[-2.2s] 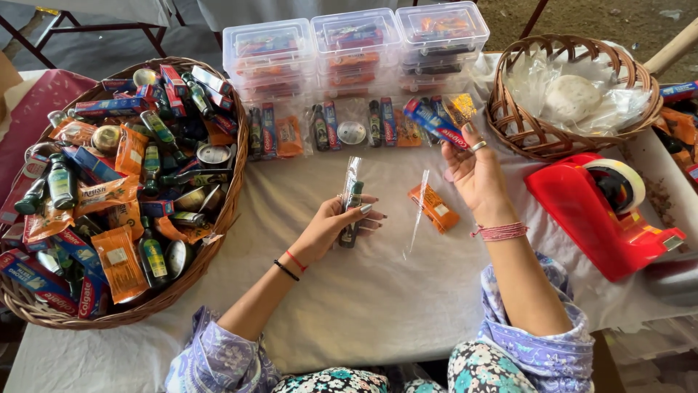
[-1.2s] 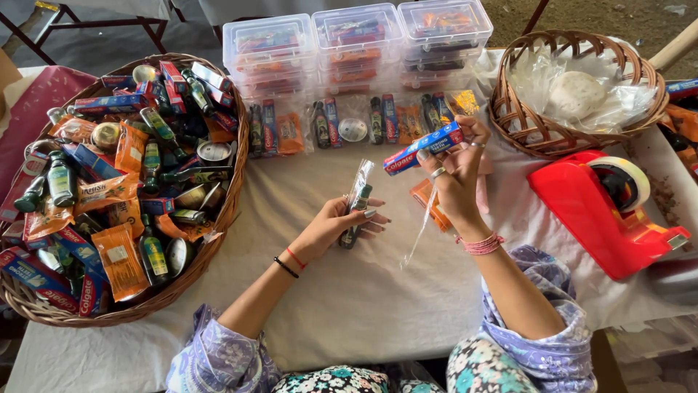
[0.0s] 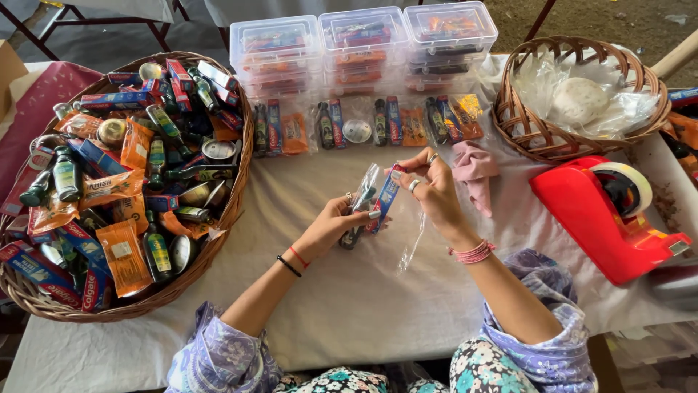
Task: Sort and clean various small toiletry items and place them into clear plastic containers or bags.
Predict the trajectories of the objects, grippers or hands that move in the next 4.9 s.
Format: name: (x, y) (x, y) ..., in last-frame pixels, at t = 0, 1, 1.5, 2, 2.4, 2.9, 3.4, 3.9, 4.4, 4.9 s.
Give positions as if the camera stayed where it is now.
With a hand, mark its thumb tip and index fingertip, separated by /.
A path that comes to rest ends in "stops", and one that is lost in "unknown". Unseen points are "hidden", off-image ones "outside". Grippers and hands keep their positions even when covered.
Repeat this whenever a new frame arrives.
clear plastic bag: (389, 216) (379, 203) (386, 208) (388, 211) (386, 209) (377, 201) (365, 191) (349, 184) (352, 183) (365, 197)
small dark green bottle: (357, 218) (351, 211) (355, 215) (356, 217) (356, 217) (351, 211) (340, 202) (333, 201) (334, 200) (343, 200)
blue and red Colgate toothpaste box: (384, 200) (366, 210) (371, 215) (371, 217) (373, 217) (368, 212) (355, 201) (345, 194) (346, 194) (360, 202)
orange soap packet: hidden (434, 201) (450, 138) (422, 165) (405, 195) (397, 203) (381, 205) (373, 196) (370, 202) (381, 208)
left hand: (374, 214)/(378, 209) (366, 206)/(369, 198) (371, 213)/(373, 204) (372, 213)/(376, 202) (370, 213)/(372, 197) (365, 209)/(371, 190) (351, 200)/(352, 181) (337, 188)/(341, 177) (340, 185)/(343, 176) (363, 198)/(358, 187)
right hand: (398, 176)/(405, 169) (423, 190)/(436, 174) (465, 139)/(473, 120) (428, 155)/(433, 136) (413, 163)/(415, 159) (413, 167)/(413, 148) (401, 174)/(401, 168) (394, 208)/(384, 193) (396, 216)/(392, 199) (393, 199)/(395, 193)

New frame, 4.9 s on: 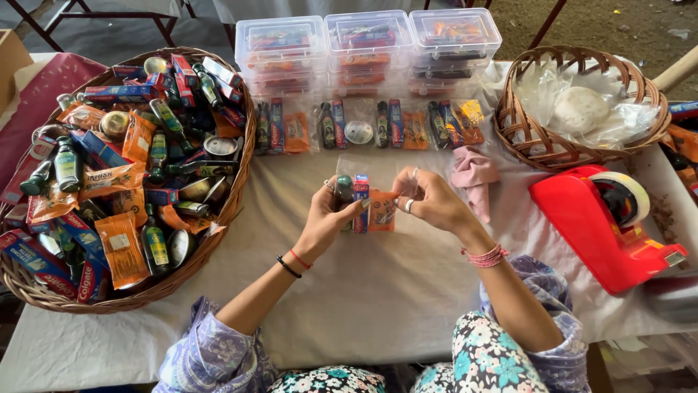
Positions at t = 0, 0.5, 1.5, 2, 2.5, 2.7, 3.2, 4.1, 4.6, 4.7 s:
clear plastic bag: (366, 199) (368, 199) (366, 190) (365, 194) (368, 211) (372, 213) (378, 210) (347, 123) stops
small dark green bottle: (345, 201) (346, 205) (341, 197) (343, 196) (347, 215) (351, 217) (356, 217) (327, 126) stops
blue and red Colgate toothpaste box: (361, 204) (363, 206) (357, 196) (357, 196) (364, 211) (366, 213) (370, 211) (341, 121) stops
orange soap packet: (382, 211) (385, 212) (379, 201) (380, 201) (385, 218) (388, 219) (395, 215) (361, 126) stops
left hand: (365, 200)/(360, 189) (338, 176)/(343, 173) (328, 171)/(328, 153) (326, 166)/(329, 158) (332, 178)/(329, 172) (335, 184)/(333, 178) (337, 183)/(336, 172) (343, 181)/(337, 169) (348, 183)/(340, 169) (348, 184)/(341, 170)
right hand: (394, 202)/(396, 196) (410, 172)/(407, 171) (404, 178)/(402, 157) (410, 171)/(401, 167) (405, 177)/(403, 171) (400, 185)/(392, 180) (392, 192)/(395, 175) (368, 106)/(369, 94) (381, 102)/(387, 94) (393, 102)/(398, 95)

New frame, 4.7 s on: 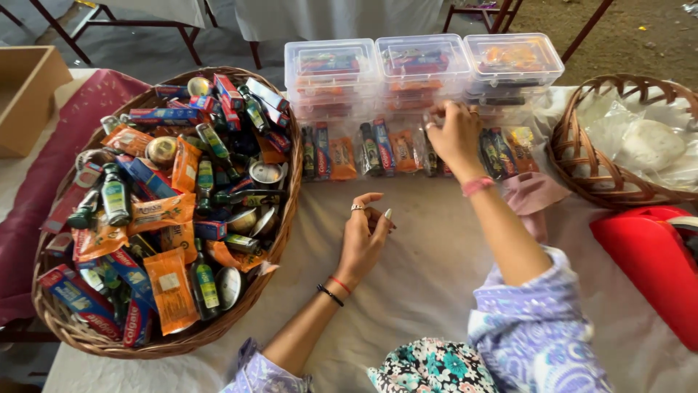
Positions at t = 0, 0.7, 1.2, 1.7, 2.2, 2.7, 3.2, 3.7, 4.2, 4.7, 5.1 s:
small dark green bottle: hidden hidden hidden hidden hidden (258, 175) (253, 189) (307, 191) (389, 231) (418, 265) (418, 265)
orange soap packet: hidden hidden hidden hidden hidden hidden hidden hidden (350, 206) (351, 229) (421, 252)
left hand: (388, 213)/(380, 197) (393, 215)/(378, 185) (198, 166)/(174, 169) (200, 182)/(175, 170) (234, 191)/(202, 165) (259, 196)/(226, 178) (253, 209)/(221, 187) (296, 186)/(279, 158) (346, 210)/(341, 209) (347, 247)/(334, 227) (426, 249)/(425, 251)
right hand: (430, 123)/(436, 115) (492, 209)/(511, 194) stops

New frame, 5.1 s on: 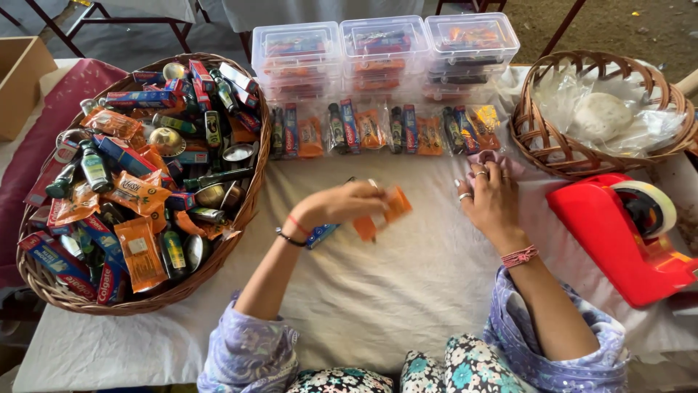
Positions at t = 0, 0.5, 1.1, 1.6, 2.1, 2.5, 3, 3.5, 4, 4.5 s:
pink cloth: (491, 164) (478, 167) (396, 164) (388, 180) (397, 176) (392, 195) (431, 185) (428, 178) (398, 178) (412, 175)
orange soap packet: (382, 213) (382, 187) (381, 206) (380, 202) (386, 205) (386, 215) (405, 211) (384, 196) (383, 208) (386, 200)
left hand: (384, 209)/(387, 213) (379, 182)/(391, 179) (339, 175)/(384, 186) (336, 174)/(391, 181) (374, 195)/(392, 188) (396, 219)/(382, 188) (403, 218)/(392, 189) (379, 198)/(384, 181) (342, 178)/(392, 184) (378, 204)/(385, 188)
right hand: (460, 184)/(475, 165) (472, 181)/(470, 162) (382, 196)/(384, 161) (389, 211)/(391, 165) (411, 199)/(400, 172) (402, 197)/(396, 198) (451, 172)/(440, 185) (450, 173)/(433, 176) (401, 216)/(395, 175) (422, 187)/(412, 175)

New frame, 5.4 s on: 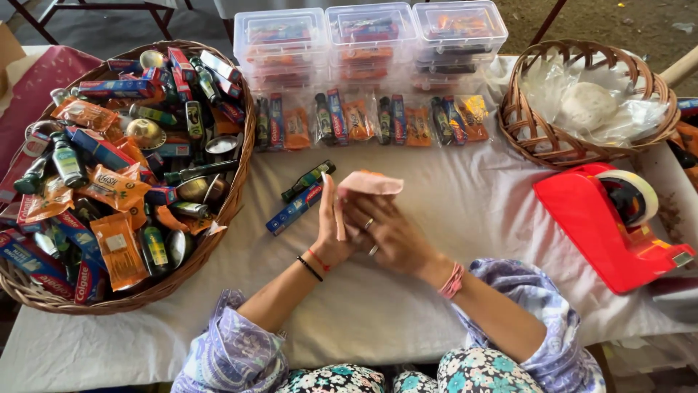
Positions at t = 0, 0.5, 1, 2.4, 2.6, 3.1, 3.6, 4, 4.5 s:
pink cloth: (369, 186) (370, 184) (379, 178) (396, 179) (424, 177) (396, 185) (425, 173) (363, 194) (363, 189)
orange soap packet: hidden hidden hidden (388, 218) (386, 212) (362, 193) (379, 194) (378, 189) (403, 183)
left hand: (322, 174)/(379, 182) (327, 175)/(374, 177) (335, 195)/(350, 212) (390, 210)/(385, 180) (384, 204)/(389, 191) (368, 192)/(362, 182) (375, 198)/(374, 182) (332, 176)/(373, 176) (332, 176)/(371, 174)
right hand: (356, 235)/(344, 201) (378, 223)/(354, 197) (371, 214)/(364, 190) (405, 175)/(401, 182) (445, 154)/(425, 152) (390, 197)/(388, 180) (425, 175)/(422, 165) (381, 230)/(357, 212) (360, 227)/(356, 197)

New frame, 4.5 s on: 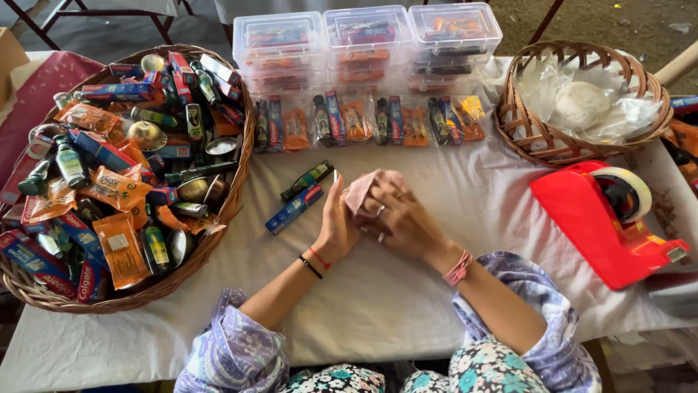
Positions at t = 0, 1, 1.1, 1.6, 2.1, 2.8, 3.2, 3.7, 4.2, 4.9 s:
pink cloth: (366, 190) (412, 170) (406, 176) (400, 170) (387, 184) (378, 181) (381, 183) (393, 173) (398, 179) (390, 183)
small dark green bottle: (308, 180) (308, 180) (313, 184) (360, 195) (357, 203) (356, 201) (367, 195) (362, 197) stops
orange soap packet: (406, 184) (458, 171) (447, 169) stops
left hand: (336, 177)/(374, 176) (337, 182)/(335, 151) (328, 189)/(334, 164) (369, 202)/(359, 174) (374, 210)/(352, 162) (368, 205)/(346, 159) (367, 210)/(351, 165) (370, 203)/(365, 180) (371, 203)/(372, 191) (369, 210)/(351, 166)
right hand: (363, 228)/(360, 198) (422, 186)/(419, 169) (416, 195)/(411, 178) (403, 201)/(399, 173) (378, 216)/(374, 179) (392, 213)/(376, 195) (387, 221)/(372, 201) (394, 210)/(386, 189) (400, 199)/(398, 185) (396, 207)/(384, 195)

